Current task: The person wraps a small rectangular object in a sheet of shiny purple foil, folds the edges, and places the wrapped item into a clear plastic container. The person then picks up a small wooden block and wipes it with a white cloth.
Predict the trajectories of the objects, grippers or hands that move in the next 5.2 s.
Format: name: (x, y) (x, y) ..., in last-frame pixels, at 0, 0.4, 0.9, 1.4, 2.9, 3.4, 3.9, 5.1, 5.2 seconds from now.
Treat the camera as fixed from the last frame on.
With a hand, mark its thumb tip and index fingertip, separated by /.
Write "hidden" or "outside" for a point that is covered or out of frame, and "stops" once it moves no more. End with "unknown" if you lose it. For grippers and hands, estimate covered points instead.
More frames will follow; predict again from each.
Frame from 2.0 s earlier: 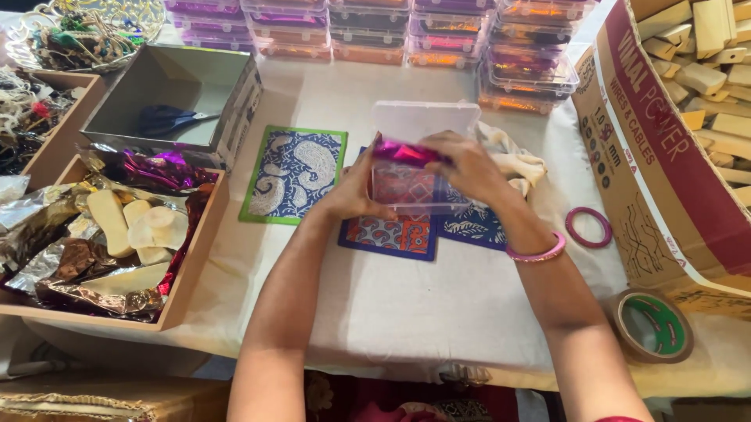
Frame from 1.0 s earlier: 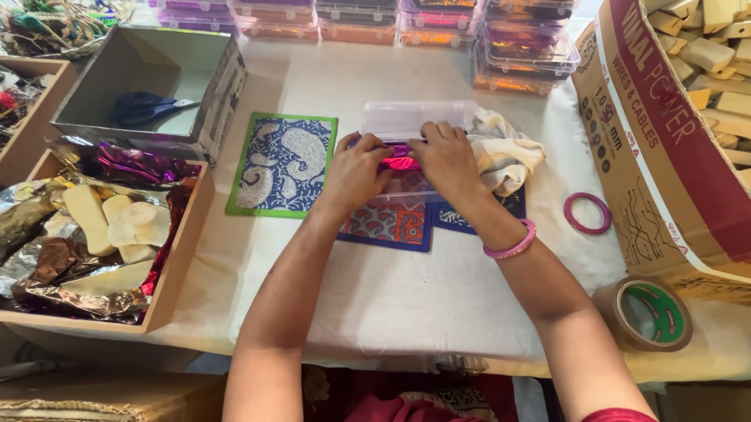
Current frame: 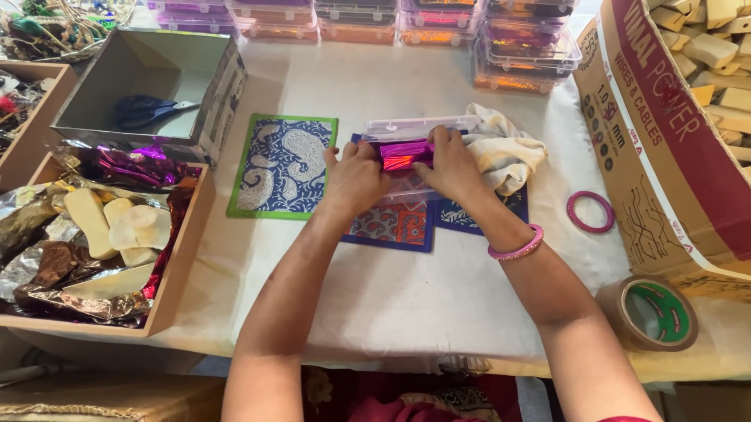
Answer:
purple foil-wrapped block: (405, 155) (401, 155) (402, 140) (458, 59) (539, 17) stops
clear plastic container with hinged lid: (417, 170) (409, 164) (404, 152) (462, 68) (545, 25) stops
white cloth: (507, 152) (507, 152) (507, 152) (507, 152) (507, 152) (507, 152) (507, 152) (419, 112) (403, 129)
left hand: (380, 173)/(373, 173) (384, 173)/(374, 171) (331, 137)/(335, 137) (356, 149)/(353, 139) (358, 152)/(352, 144) (360, 153)/(354, 143) (363, 153)/(358, 144) (376, 123)/(387, 108) (373, 114)/(380, 102)
right hand: (417, 165)/(434, 137) (403, 158)/(414, 143) (388, 185)/(397, 159) (465, 97)/(467, 93) unknown

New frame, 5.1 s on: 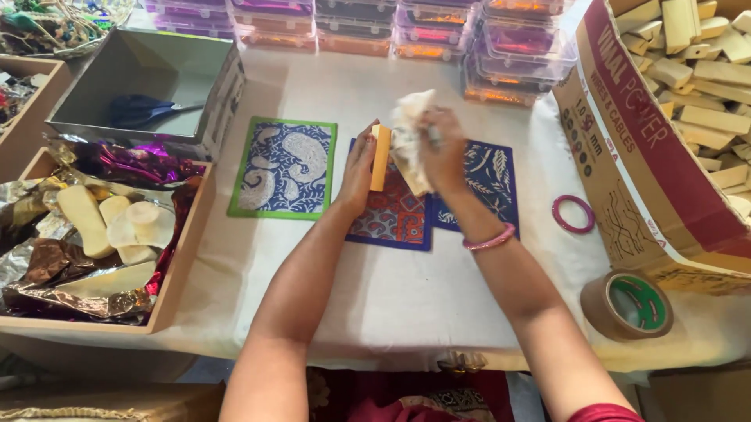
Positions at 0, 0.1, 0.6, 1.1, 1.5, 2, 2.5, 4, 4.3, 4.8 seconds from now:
white cloth: (413, 127) (397, 143) (404, 137) (396, 123) (384, 141) (394, 128) (396, 126) (395, 126) (399, 130) (397, 124)
left hand: (370, 136)/(379, 123) (366, 129)/(373, 117) (385, 132)/(396, 117) (386, 133)/(397, 124) (357, 123)/(393, 121) (357, 124)/(399, 126) stops
right hand: (419, 125)/(418, 123) (389, 151)/(397, 136) (408, 152)/(407, 139) (400, 153)/(387, 145) (401, 155)/(394, 143) (406, 151)/(399, 138) (405, 156)/(401, 137) (399, 161)/(395, 152) (404, 155)/(399, 145) (401, 159)/(396, 152)

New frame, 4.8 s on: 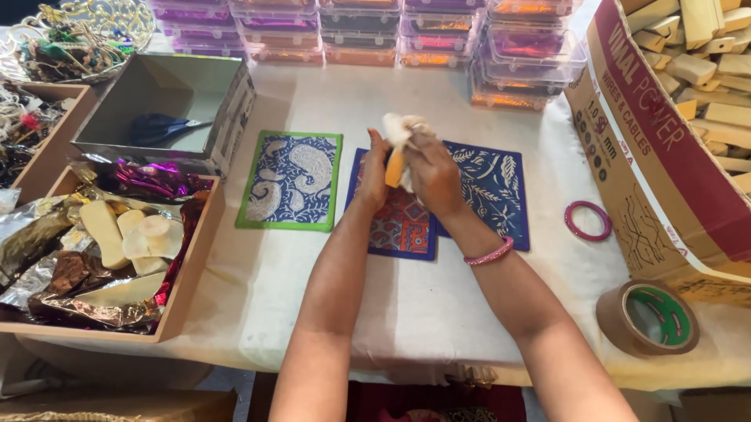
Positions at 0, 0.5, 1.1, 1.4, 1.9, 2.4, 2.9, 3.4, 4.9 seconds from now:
white cloth: (402, 132) (396, 139) (423, 128) (409, 133) (387, 157) (410, 140) (412, 130) (394, 147) (422, 130)
small wooden block: (397, 164) (392, 166) (401, 160) (399, 167) (394, 151) (395, 167) (401, 163) (394, 166) (375, 152)
small wooden block: hidden hidden (422, 190) (422, 190) (422, 190) (422, 190) (422, 190) hidden (410, 170)
left hand: (366, 131)/(406, 135) (359, 132)/(404, 132) (379, 132)/(409, 136) (392, 151)/(398, 135) (390, 143)/(392, 118) (400, 147)/(403, 129) (396, 141)/(406, 131) (376, 133)/(395, 121) (406, 146)/(410, 137)
right hand: (407, 167)/(402, 160) (398, 174)/(393, 168) (422, 158)/(417, 147) (413, 168)/(404, 151) (401, 183)/(398, 178) (424, 163)/(422, 146) (418, 163)/(413, 148) (401, 180)/(395, 173) (419, 152)/(430, 148)

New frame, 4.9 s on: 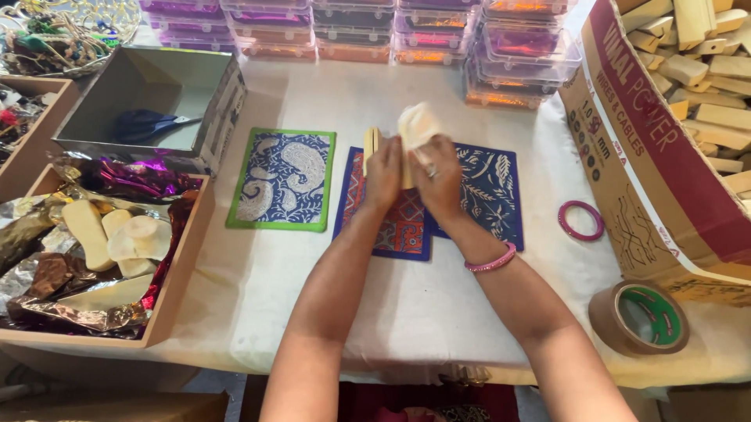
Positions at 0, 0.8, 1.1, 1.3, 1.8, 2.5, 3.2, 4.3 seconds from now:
white cloth: (419, 127) (403, 133) (408, 129) (387, 163) (402, 144) (393, 155) (387, 160) (415, 144)
small wooden block: (406, 166) (391, 165) (395, 165) (389, 147) (393, 172) (392, 165) (392, 154) (398, 168)
left hand: (402, 142)/(406, 133) (359, 130)/(395, 123) (358, 131)/(402, 130) (394, 146)/(388, 122) (395, 141)/(402, 131) (385, 144)/(399, 135) (392, 138)/(403, 125) (394, 140)/(400, 120)
right hand: (416, 149)/(427, 145) (401, 178)/(397, 167) (408, 169)/(402, 161) (403, 191)/(395, 174) (416, 170)/(410, 158) (414, 175)/(404, 165) (391, 192)/(388, 189) (408, 173)/(407, 158)

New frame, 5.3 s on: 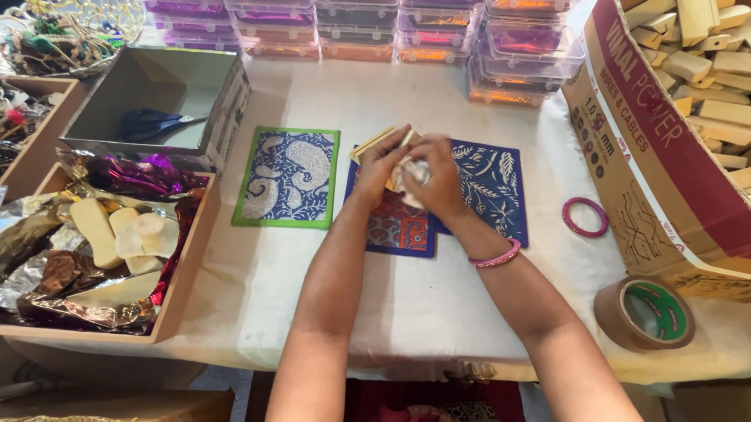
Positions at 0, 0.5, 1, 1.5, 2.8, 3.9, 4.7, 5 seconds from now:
white cloth: (412, 176) (398, 195) (390, 185) (403, 158) (420, 144) (412, 138) (411, 136) (409, 132)
small wooden block: (372, 144) (372, 144) (372, 144) (372, 144) (392, 143) (396, 153) (398, 160) (399, 159)
small wooden block: (401, 157) (395, 149) (394, 146) (395, 148) (412, 195) stops
left hand: (403, 146)/(404, 125) (393, 137)/(391, 117) (385, 135)/(390, 116) (384, 138)/(393, 126) (385, 158)/(378, 128) (363, 125)/(396, 119) (367, 127)/(404, 126) (371, 126)/(406, 128)
right hand: (401, 179)/(404, 162) (396, 207)/(394, 194) (389, 202)/(382, 185) (393, 176)/(394, 162) (420, 153)/(423, 145) (409, 162)/(406, 142) (406, 167)/(401, 153) (406, 165)/(401, 151)

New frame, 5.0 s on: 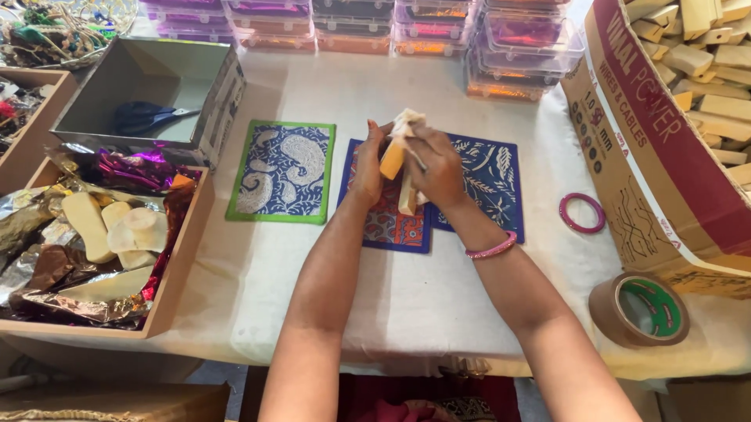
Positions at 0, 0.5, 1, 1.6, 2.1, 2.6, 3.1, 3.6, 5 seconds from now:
white cloth: (407, 127) (394, 148) (401, 145) (405, 146) (408, 128) (405, 123) (407, 140) (404, 128) (402, 123)
small wooden block: (394, 154) (398, 139) (395, 143) (397, 144) (396, 152) (397, 154) (395, 156) (390, 156) (390, 154)
right hand: (404, 160)/(399, 146) (395, 175)/(387, 165) (405, 159)/(404, 142) (407, 162)/(403, 156) (412, 152)/(412, 141) (409, 156)/(400, 148) (402, 163)/(397, 157) (406, 154)/(403, 137) (402, 164)/(394, 155)

